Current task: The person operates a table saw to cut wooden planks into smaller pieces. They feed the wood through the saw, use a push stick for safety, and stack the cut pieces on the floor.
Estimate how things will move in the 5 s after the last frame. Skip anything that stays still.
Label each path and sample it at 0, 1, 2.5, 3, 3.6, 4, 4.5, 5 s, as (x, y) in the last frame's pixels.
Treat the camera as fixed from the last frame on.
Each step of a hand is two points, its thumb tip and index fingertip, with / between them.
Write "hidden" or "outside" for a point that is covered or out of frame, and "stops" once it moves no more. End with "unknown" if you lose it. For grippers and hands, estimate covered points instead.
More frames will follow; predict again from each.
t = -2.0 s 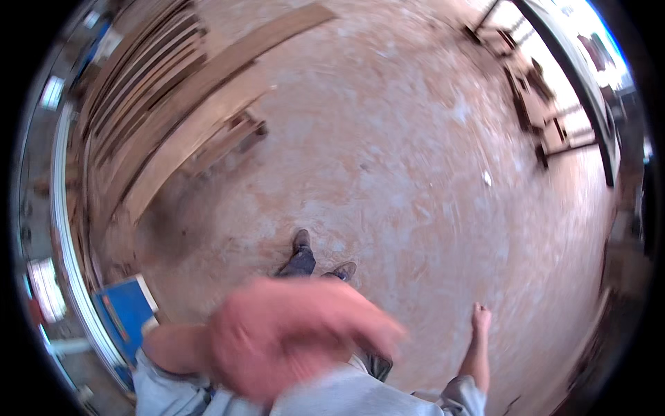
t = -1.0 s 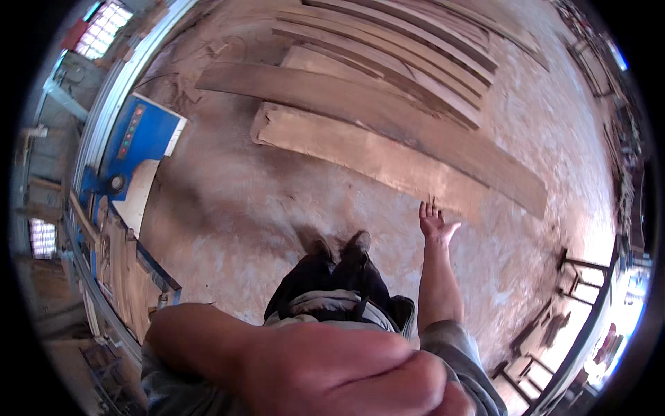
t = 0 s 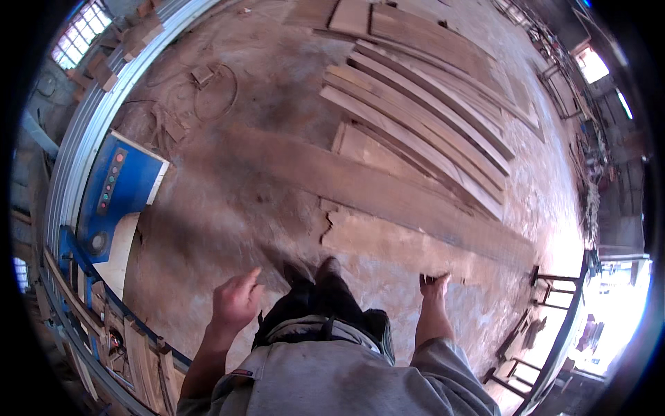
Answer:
short thick wooden block: hidden (92, 77) (107, 78) (73, 125) (58, 186) (62, 182) stops
left hand: (263, 288)/(262, 271) (166, 193)/(165, 180) (74, 255)/(71, 264) (78, 286)/(72, 304) (81, 291)/(69, 301) (61, 228)/(57, 228) stops
right hand: (452, 271)/(441, 266) (392, 174)/(399, 177) (126, 75)/(127, 59) (93, 114)/(91, 102) (69, 162)/(62, 166) (44, 103)/(48, 98) unknown

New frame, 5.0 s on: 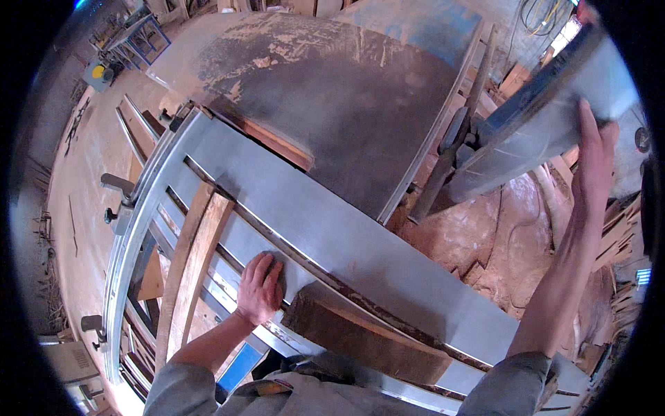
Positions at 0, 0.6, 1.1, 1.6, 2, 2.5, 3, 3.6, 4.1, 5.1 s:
metal rip fence with blue base: (540, 120) (449, 73) (386, 55) (394, 96) (413, 116) (426, 118) (416, 119) (404, 135) (397, 154) (389, 165)
left hand: (278, 286)/(279, 265) (279, 285)/(280, 265) (284, 283)/(282, 265) (283, 287)/(283, 269) (282, 261)/(286, 237) (440, 96)/(431, 80) (444, 85)/(429, 72) (438, 97)/(422, 80) (430, 113)/(417, 94) (425, 122)/(414, 103)
right hand: (585, 102)/(589, 104) (435, 20)/(448, 24) (356, 36)/(371, 37) (318, 84)/(333, 77) (471, 100)/(483, 93) (477, 124)/(482, 138) (472, 108)/(489, 109) (463, 119)/(485, 111) (454, 139)/(475, 133) (450, 149)/(473, 141)

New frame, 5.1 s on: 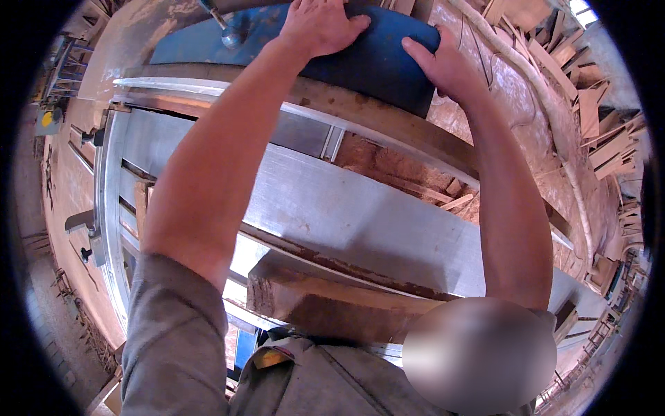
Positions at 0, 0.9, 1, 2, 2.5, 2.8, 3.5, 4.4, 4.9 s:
metal rip fence with blue base: (332, 81) (333, 79) (333, 80) (336, 79) (336, 84) (336, 86) (335, 83) (303, 84) (332, 85)
left hand: (359, 16)/outside (320, 187)/(329, 152) (322, 184)/(329, 149) (367, 7)/(341, 4) (364, 9)/(337, 8) (365, 11)/(338, 6) (363, 14)/(336, 11) (370, 18)/(343, 10) (243, 218)/(227, 175)
right hand: (404, 42)/(438, 29) (403, 40)/(437, 28) (403, 40)/(438, 28) (404, 42)/(439, 31) (405, 43)/(441, 31) (404, 44)/(438, 30) (402, 45)/(437, 31) (413, 50)/(443, 37) (427, 122)/(426, 89)

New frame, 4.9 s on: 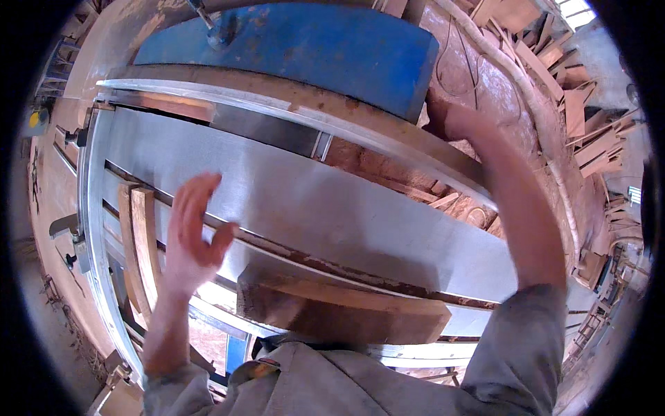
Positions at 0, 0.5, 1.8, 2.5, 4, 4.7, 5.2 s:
short thick wooden block: (343, 310) (346, 321) (309, 279) (259, 181) (206, 117) (220, 202) (215, 239)
metal rip fence with blue base: (322, 83) (271, 64) stops
left hand: (231, 220)/(214, 175) (288, 333)/(291, 292) (276, 285)/(291, 285) (217, 177)/(219, 132) (221, 117)/(221, 133) (200, 180)/(238, 158) (215, 300)/(261, 234)
right hand: (417, 122)/(417, 88) (512, 147)/(513, 121) (411, 306)/(430, 265) (371, 217)/(371, 198) (303, 131)/(309, 136) (328, 255)/(332, 247) (347, 316)/(343, 310)

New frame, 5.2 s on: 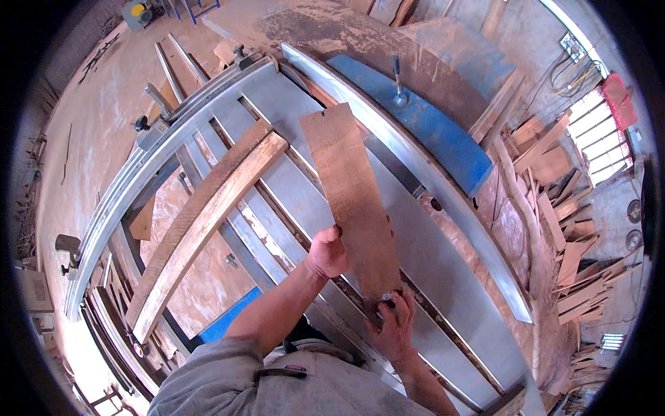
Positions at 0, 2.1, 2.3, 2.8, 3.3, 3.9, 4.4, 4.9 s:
short thick wooden block: (351, 198) (365, 298) (345, 317) (345, 317) (364, 281) (366, 274) stops
black and orange tape measure: (139, 346) (133, 351) (126, 379) (223, 386) (220, 325) (223, 279) (224, 279) (229, 274)
left hand: (334, 230)/(379, 212) (155, 346)/(140, 333) (134, 362)/(138, 353) (241, 387)/(241, 369) (232, 304)/(232, 302) (226, 265)/(224, 265) (226, 264)/(222, 263) (230, 258)/(226, 258)
right hand: (368, 322)/(380, 305) (396, 327)/(409, 302) (320, 354)/(320, 337) (235, 383)/(232, 370) (352, 300)/(372, 276) stops

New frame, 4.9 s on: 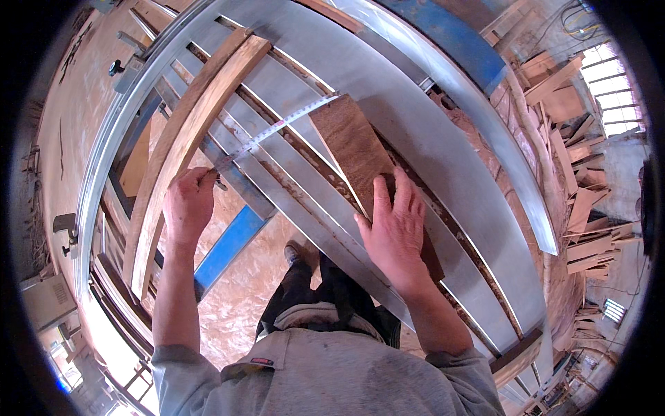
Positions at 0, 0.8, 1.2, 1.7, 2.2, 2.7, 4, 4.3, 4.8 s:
short thick wooden block: (370, 175) (380, 169) (384, 175) (392, 173) (395, 178) (387, 184) (404, 65) (402, 64) (395, 60)
black and orange tape measure: (199, 181) (201, 258) (154, 320) (151, 320) (151, 320) (151, 320) (151, 320) hidden hidden
thin wooden push stick: (126, 275) (126, 275) (126, 275) (126, 275) (126, 275) (137, 295) (359, 103) (481, 181) (526, 192)
left hand: (210, 174)/(208, 176) (202, 217)/(215, 207) (146, 302)/(149, 304) (137, 296)/(135, 292) (168, 304)/(167, 304) (147, 322)/(147, 316) (321, 203)/(328, 185) (417, 229)/(428, 199) (395, 66)/(376, 66)
right hand: (362, 215)/(382, 176) (386, 212)/(405, 172) (416, 240)/(443, 208) (424, 236)/(452, 204) (429, 239)/(458, 211) (414, 249)/(447, 220) (456, 121)/(454, 125) (430, 209)/(422, 203) (483, 266)/(480, 263)

